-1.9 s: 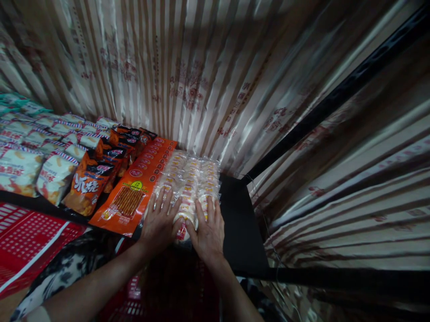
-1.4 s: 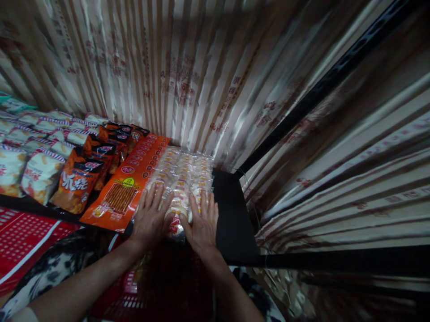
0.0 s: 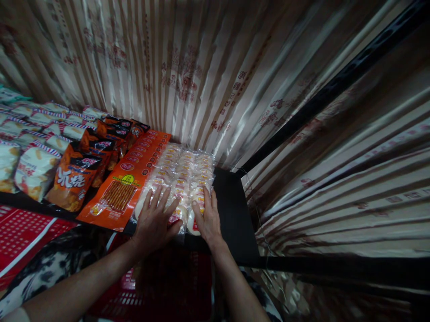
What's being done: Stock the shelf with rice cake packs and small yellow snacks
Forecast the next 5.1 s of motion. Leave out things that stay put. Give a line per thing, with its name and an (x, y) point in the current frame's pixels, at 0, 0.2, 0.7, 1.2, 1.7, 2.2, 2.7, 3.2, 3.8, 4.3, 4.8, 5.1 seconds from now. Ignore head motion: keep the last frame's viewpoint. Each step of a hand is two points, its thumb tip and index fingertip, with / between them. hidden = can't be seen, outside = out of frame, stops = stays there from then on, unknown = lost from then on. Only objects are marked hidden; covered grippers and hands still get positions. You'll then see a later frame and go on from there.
left hand: (181, 221)/(180, 199) (180, 220)/(180, 199) (179, 220)/(179, 198) (179, 220)/(179, 197) (175, 192)/(174, 175) (176, 185)/(175, 170) (175, 186)/(175, 169) (165, 231)/(167, 206) (143, 185)/(146, 172) (136, 180)/(141, 176) stops
right hand: (196, 203)/(204, 188) (196, 203)/(204, 187) (195, 202)/(203, 187) (198, 202)/(204, 188) (204, 193)/(212, 180) (200, 187)/(207, 175) (206, 185)/(213, 174) (184, 221)/(196, 200) (187, 211)/(196, 191) (127, 171)/(127, 167) (133, 167)/(133, 161) (139, 155)/(138, 152)

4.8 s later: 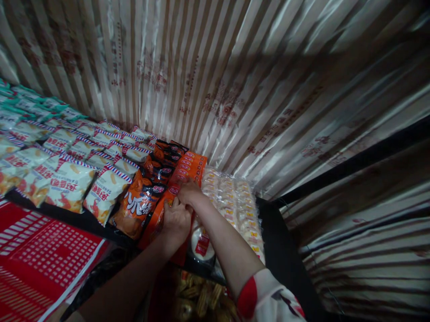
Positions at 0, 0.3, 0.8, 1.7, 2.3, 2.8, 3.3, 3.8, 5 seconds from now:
left hand: (187, 210)/(192, 205) (190, 209)/(193, 205) (190, 209)/(193, 207) (189, 212)/(191, 206) (243, 273)/(246, 249) (245, 272)/(244, 244) (245, 270)/(243, 241) unknown
right hand: (181, 193)/(177, 186) (184, 179)/(181, 175) (188, 167)/(185, 164) (260, 199)/(254, 191) (270, 243)/(263, 230) (258, 245)/(260, 229) (254, 244)/(258, 226) (252, 243)/(256, 225) (263, 240)/(262, 227)

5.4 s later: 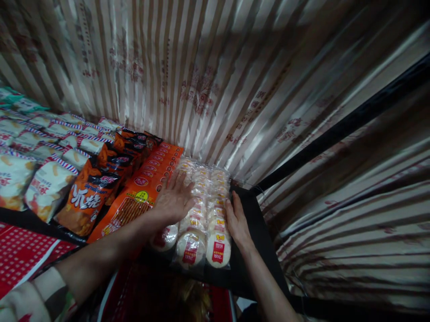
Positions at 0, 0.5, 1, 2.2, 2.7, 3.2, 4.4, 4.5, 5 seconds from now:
orange snack stick packs: (141, 194) (141, 194) (141, 194) (141, 194) (151, 188) (150, 190) (153, 195) stops
left hand: (195, 200)/(194, 184) (195, 198)/(193, 183) (194, 199)/(192, 183) (193, 197)/(192, 182) (154, 186)/(157, 175) (151, 199)/(154, 185) (155, 198)/(157, 184) stops
right hand: (228, 200)/(233, 193) (221, 196)/(226, 189) (221, 195)/(224, 188) (222, 193)/(225, 187) (172, 169)/(176, 161) unknown

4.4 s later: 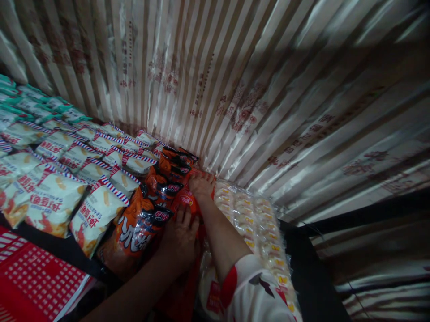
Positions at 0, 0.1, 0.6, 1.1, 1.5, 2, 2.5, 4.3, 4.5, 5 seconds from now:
orange snack stick packs: (184, 222) (184, 222) (186, 224) (185, 225) (185, 226) (188, 224) (189, 214) (190, 209) stops
left hand: (200, 239)/(198, 216) (200, 238)/(198, 215) (199, 239)/(198, 215) (197, 237)/(198, 214) (197, 234)/(198, 216) (197, 220)/(197, 212) (198, 221)/(202, 215) stops
right hand: (195, 175)/(201, 174) (194, 175)/(201, 174) (197, 183)/(201, 170) (185, 211)/(184, 196) (210, 258)/(201, 230) (232, 195)/(225, 186) (215, 167)/(210, 166) (203, 163)/(205, 164) (200, 164)/(201, 162) (197, 161)/(198, 163)

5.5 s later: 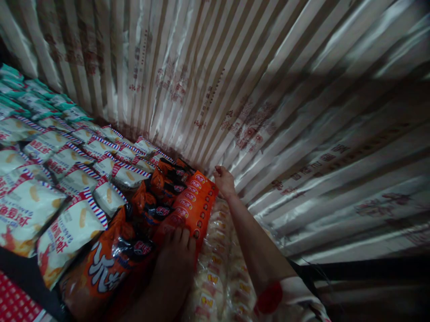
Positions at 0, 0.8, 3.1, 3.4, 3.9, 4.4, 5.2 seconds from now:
orange snack stick packs: (181, 229) (176, 237) (181, 232) (181, 231) (181, 230) (180, 231) (178, 235)
right hand: (214, 172)/(212, 168) (189, 200)/(193, 189) (214, 193)/(214, 191) (214, 193)/(214, 191) (217, 191)/(220, 184) (209, 209)/(200, 201) (201, 220)/(199, 213)

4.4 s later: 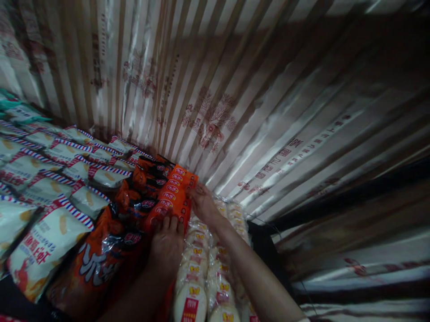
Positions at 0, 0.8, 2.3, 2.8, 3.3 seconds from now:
orange snack stick packs: (168, 220) (166, 224) (164, 232) (161, 238) (160, 236)
left hand: (177, 231)/(180, 223) (176, 230)/(180, 225) (174, 232)/(177, 227) (170, 236)/(174, 233) (169, 243)/(174, 236)
right hand: (191, 197)/(183, 191) (186, 207)/(183, 202) (183, 248)/(183, 226) outside/(173, 292) outside/(154, 310)

